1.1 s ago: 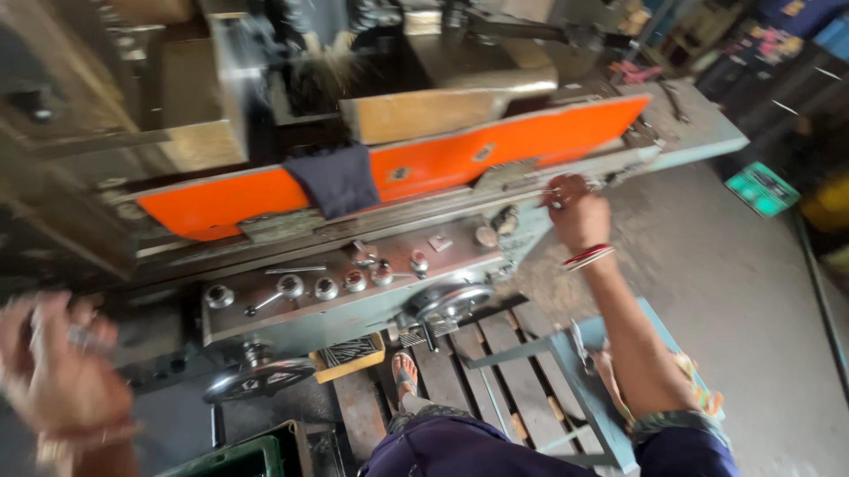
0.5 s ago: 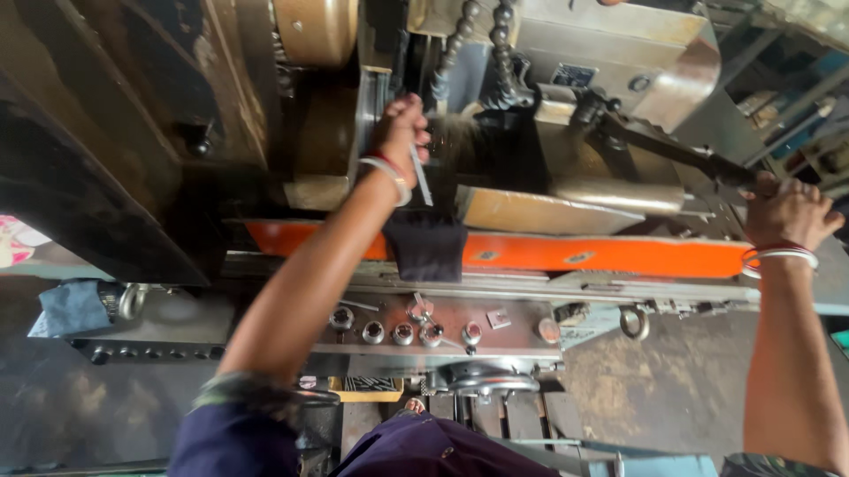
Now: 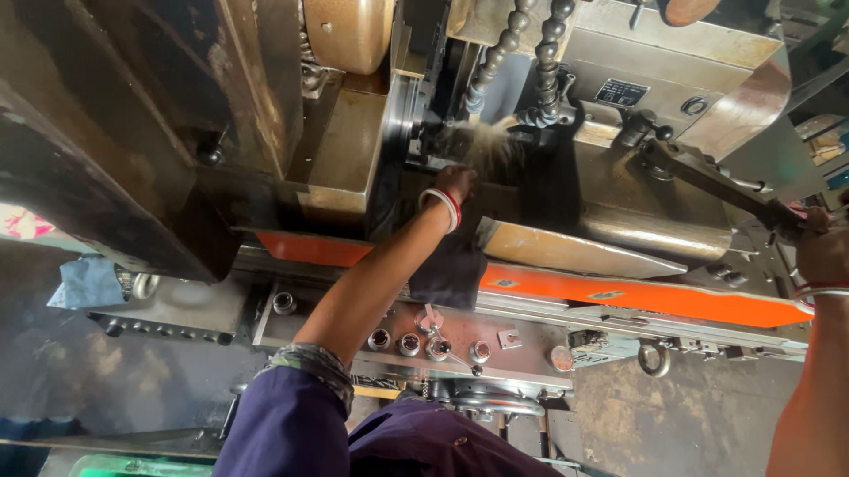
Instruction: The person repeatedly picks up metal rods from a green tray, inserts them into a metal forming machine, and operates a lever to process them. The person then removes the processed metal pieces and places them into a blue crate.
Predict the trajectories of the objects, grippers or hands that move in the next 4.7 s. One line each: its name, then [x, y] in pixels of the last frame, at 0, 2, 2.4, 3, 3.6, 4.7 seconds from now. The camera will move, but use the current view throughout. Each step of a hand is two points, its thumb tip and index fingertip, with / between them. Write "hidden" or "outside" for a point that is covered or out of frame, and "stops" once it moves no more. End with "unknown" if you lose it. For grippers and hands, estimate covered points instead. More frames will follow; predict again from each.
steel rod: hidden [501, 128] [493, 127] [487, 162] [473, 135] [473, 140]
steel rod: hidden [489, 167] [486, 170] [483, 147] [479, 123] [481, 128]
small metal drive clamp: hidden [458, 117] [450, 120] [441, 142] [438, 141] [434, 150]
left hand: [483, 157]/[487, 162] [477, 95]/[484, 105] [460, 87]/[469, 106] [465, 130]/[479, 128] [448, 109]/[450, 106] [444, 105]/[445, 102]

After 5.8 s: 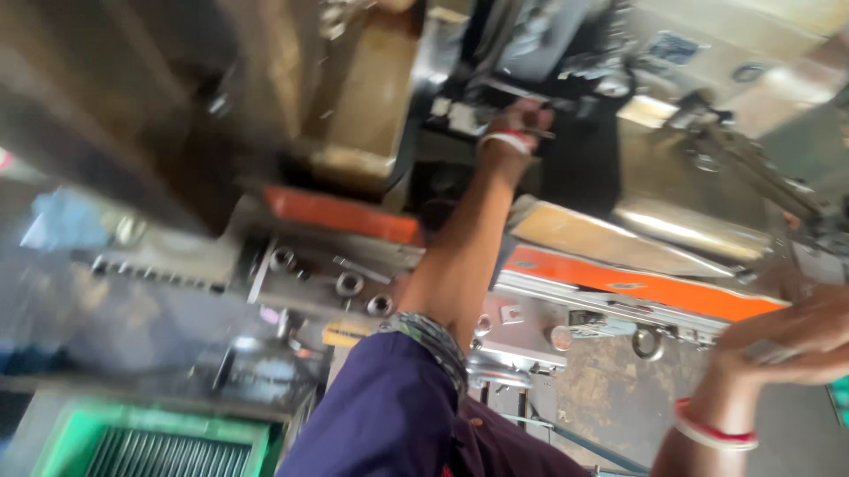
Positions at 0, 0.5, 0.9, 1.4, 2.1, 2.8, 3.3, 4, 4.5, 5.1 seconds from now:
steel rod: [528, 129] hidden hidden hidden outside hidden hidden hidden hidden hidden
small metal drive clamp: [404, 141] [311, 188] [155, 370] [84, 442] outside hidden hidden outside [108, 471] hidden
left hand: [534, 77]/[538, 76] [341, 203]/[296, 170] [148, 343]/[167, 354] [80, 412]/[108, 421] outside outside outside outside outside/[100, 467] outside
right hand: [765, 293]/[797, 287] [289, 297]/[275, 257] [218, 350]/[230, 352] [140, 401]/[159, 422] outside outside [91, 447]/[93, 437] outside outside outside

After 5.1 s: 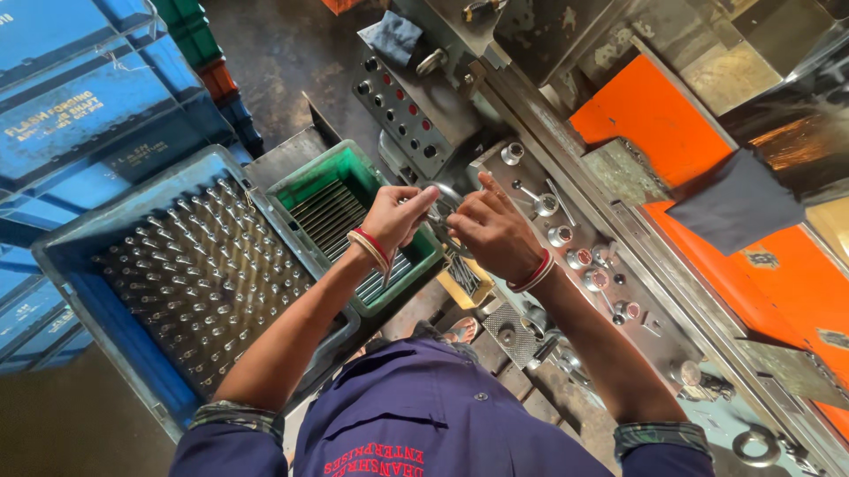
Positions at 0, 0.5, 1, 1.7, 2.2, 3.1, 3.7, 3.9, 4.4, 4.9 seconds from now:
steel rod: [391, 262] [412, 248] [433, 233] [473, 212] [471, 221] [480, 195] [434, 204] [493, 179] [782, 152] [805, 175]
small metal drive clamp: hidden hidden [441, 188] [471, 176] [469, 180] [476, 150] [432, 166] hidden hidden hidden
left hand: [434, 190]/[431, 214] [453, 202]/[453, 216] [425, 154]/[437, 178] [472, 221]/[482, 219] [482, 192]/[489, 171] [491, 157]/[492, 142] [435, 140]/[442, 146] [525, 109]/[528, 120] outside outside
right hand: [454, 231]/[453, 222] [441, 263]/[476, 276] [459, 239]/[450, 233] [472, 248]/[465, 237] [479, 240]/[475, 224] [472, 227]/[482, 225] [580, 240]/[587, 243] [743, 293]/[754, 284] outside outside

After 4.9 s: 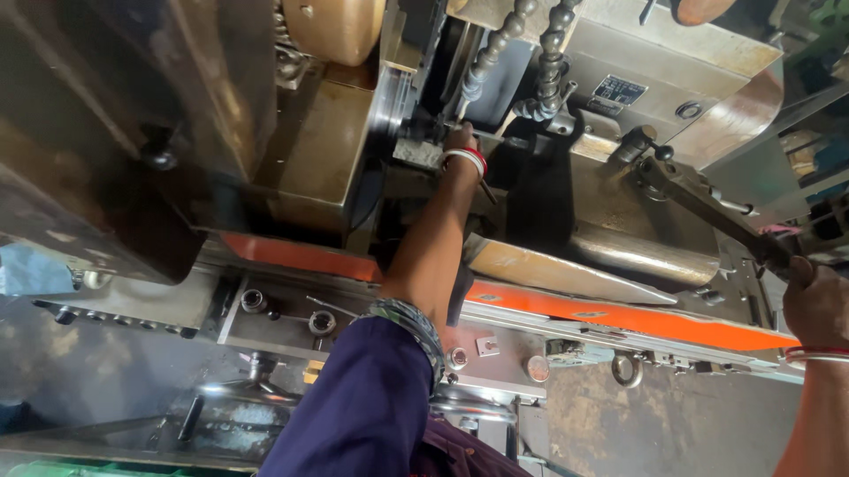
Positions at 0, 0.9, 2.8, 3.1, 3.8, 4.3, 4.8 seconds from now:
steel rod: [488, 135] [487, 136] [456, 141] [462, 141] [432, 151] [292, 298] [146, 450]
steel rod: [484, 188] [478, 183] [473, 133] [474, 132] hidden hidden hidden
small metal drive clamp: hidden [445, 125] [418, 144] [419, 144] [428, 130] [34, 417] outside
left hand: [472, 98]/[481, 119] [463, 101]/[475, 109] [435, 103]/[438, 97] [436, 104]/[435, 99] [459, 153]/[459, 141] [35, 387]/[56, 392] outside

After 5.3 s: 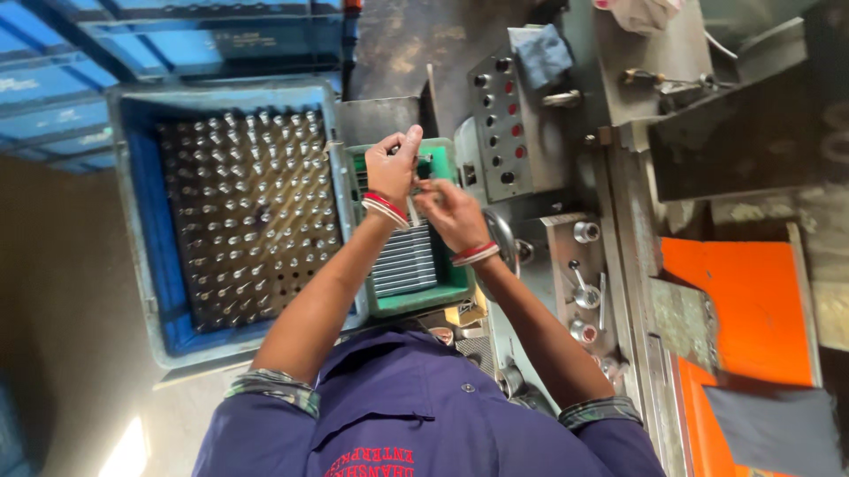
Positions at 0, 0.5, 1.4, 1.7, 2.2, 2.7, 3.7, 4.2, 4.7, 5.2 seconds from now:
steel rod: hidden hidden [368, 231] [371, 230] [420, 260] hidden hidden hidden [508, 255] outside
small metal drive clamp: [419, 164] [385, 198] [326, 257] [335, 214] [419, 209] hidden hidden hidden hidden hidden
left hand: [417, 125]/[417, 154] [307, 229]/[293, 243] [341, 254]/[327, 262] [337, 197]/[344, 225] [414, 202]/[424, 211] [475, 259]/[463, 274] [496, 286]/[484, 299] [398, 201]/[399, 207] [559, 221]/[558, 223] outside
right hand: [426, 199]/[428, 194] [380, 164]/[384, 158] [366, 242]/[363, 231] [402, 252]/[405, 253] [430, 294]/[443, 288] [474, 313]/[478, 304] [478, 335]/[483, 367] [522, 396]/[510, 417] outside outside

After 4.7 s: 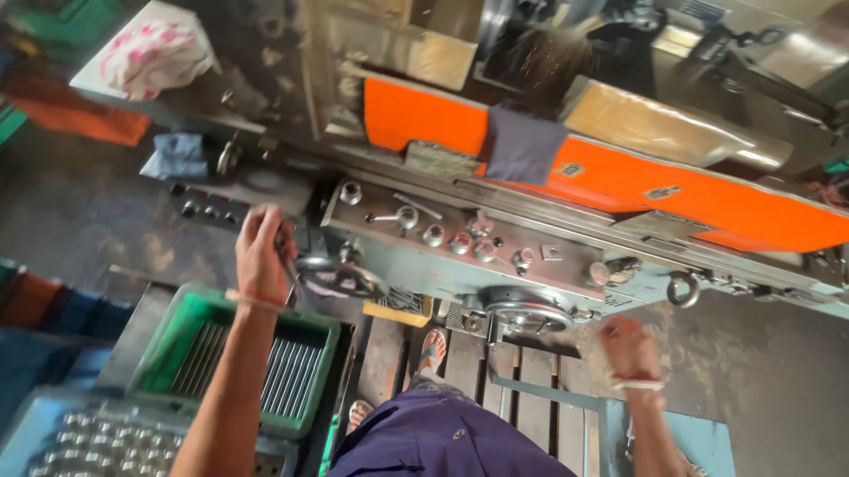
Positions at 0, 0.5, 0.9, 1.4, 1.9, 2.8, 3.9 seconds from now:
steel rod: [288, 268] [507, 55] [557, 92] [542, 106] [531, 115] [556, 108] [566, 72]
left hand: [274, 212]/[279, 213] outside [561, 11]/[560, 17] [548, 30]/[547, 31] [544, 33]/[543, 36] [550, 35]/[557, 40] outside/[561, 11]
right hand: [601, 327]/[604, 328] outside outside outside unknown

